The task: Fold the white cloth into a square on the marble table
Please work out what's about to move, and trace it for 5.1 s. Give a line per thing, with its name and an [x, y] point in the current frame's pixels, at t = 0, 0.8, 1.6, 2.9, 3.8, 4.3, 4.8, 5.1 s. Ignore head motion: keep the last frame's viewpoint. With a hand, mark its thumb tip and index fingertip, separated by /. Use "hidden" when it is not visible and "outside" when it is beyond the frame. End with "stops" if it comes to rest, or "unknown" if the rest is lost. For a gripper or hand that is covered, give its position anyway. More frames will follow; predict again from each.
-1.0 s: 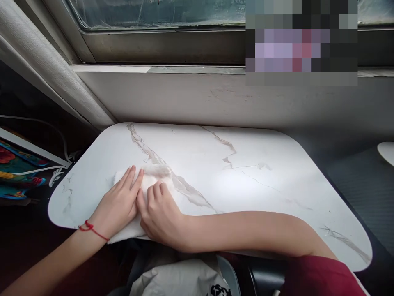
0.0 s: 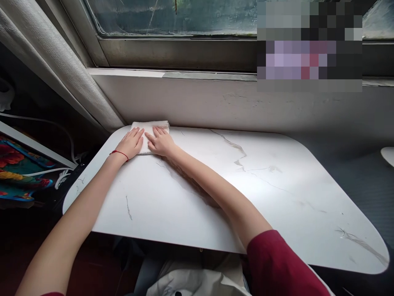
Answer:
folded white cloth: [150, 137] [135, 160] [120, 192] [166, 141] [180, 181] [203, 142] stops
left hand: [142, 138]/[143, 131] [127, 161]/[126, 154] [121, 199]/[109, 180] [163, 145]/[158, 133] [179, 186]/[173, 165] [202, 147]/[195, 136] [202, 145]/[196, 132] [203, 146]/[197, 139]
right hand: [150, 142]/[147, 133] [130, 166]/[129, 156] [120, 213]/[118, 196] [163, 151]/[163, 145] [179, 199]/[175, 177] [201, 153]/[197, 141] [202, 151]/[197, 138] [205, 151]/[200, 144]

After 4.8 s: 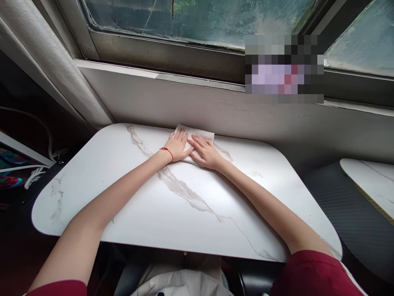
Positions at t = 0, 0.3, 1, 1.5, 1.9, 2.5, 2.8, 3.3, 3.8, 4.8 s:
folded white cloth: [193, 145] [195, 146] [204, 205] [241, 213] [242, 179] [238, 154] [245, 154] [244, 153] [244, 153] [249, 159]
left hand: [192, 147]/[187, 134] [193, 149]/[188, 141] [191, 184]/[190, 183] [224, 197]/[217, 195] [223, 187]/[223, 176] [229, 170]/[226, 149] [236, 168]/[234, 148] [235, 168]/[233, 148] [236, 168]/[233, 149] [237, 176]/[235, 154]
right hand: [191, 154]/[188, 140] [195, 154]/[190, 146] [189, 188]/[196, 195] [221, 205]/[237, 190] [225, 177]/[234, 160] [227, 151]/[230, 138] [236, 151]/[239, 139] stops

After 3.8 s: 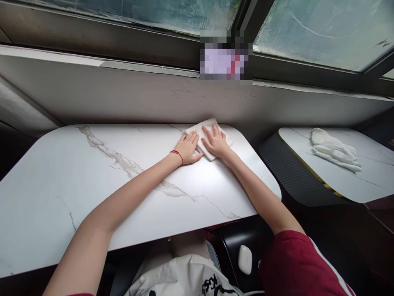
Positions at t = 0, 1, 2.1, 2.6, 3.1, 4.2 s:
folded white cloth: [208, 139] [212, 144] [253, 182] [228, 142] [217, 139] [229, 192]
left hand: [202, 154]/[198, 136] [205, 160]/[200, 141] [246, 210]/[242, 179] [228, 166]/[222, 142] [216, 150]/[211, 140] [245, 192]/[244, 183]
right hand: [202, 138]/[203, 127] [202, 140]/[202, 129] [245, 178]/[240, 163] [222, 140]/[217, 131] [213, 135]/[210, 126] [228, 192]/[224, 170]

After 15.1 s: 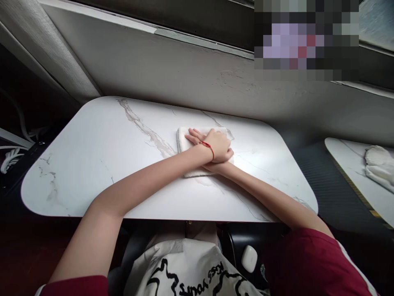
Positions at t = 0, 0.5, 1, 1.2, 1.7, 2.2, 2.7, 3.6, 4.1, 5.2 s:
folded white cloth: hidden [205, 191] [221, 141] [232, 134] [237, 134] [257, 173] [261, 177] [257, 133] [258, 132] [291, 175]

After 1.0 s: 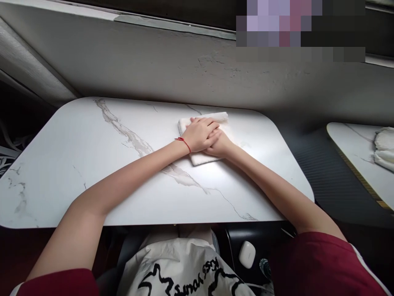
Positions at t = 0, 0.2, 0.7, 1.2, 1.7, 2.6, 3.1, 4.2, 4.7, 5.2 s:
folded white cloth: [204, 137] [216, 128] [222, 128] [240, 170] [244, 174] [245, 125] [246, 124] [280, 169] [247, 129] [235, 119]
left hand: [220, 135]/[222, 129] [216, 134]/[221, 117] [224, 148]/[226, 119] [240, 199]/[247, 163] [242, 202]/[254, 169] [243, 137]/[252, 116] [244, 137]/[253, 116] [271, 187]/[288, 162] [240, 143]/[252, 120] [232, 133]/[240, 114]
right hand: [195, 142]/[188, 126] [205, 131]/[199, 116] [210, 129]/[204, 116] [227, 174]/[222, 150] [231, 178]/[226, 155] [237, 124]/[234, 127] [238, 124]/[230, 119] [267, 168]/[261, 148] [237, 128]/[228, 125] [225, 117]/[219, 115]

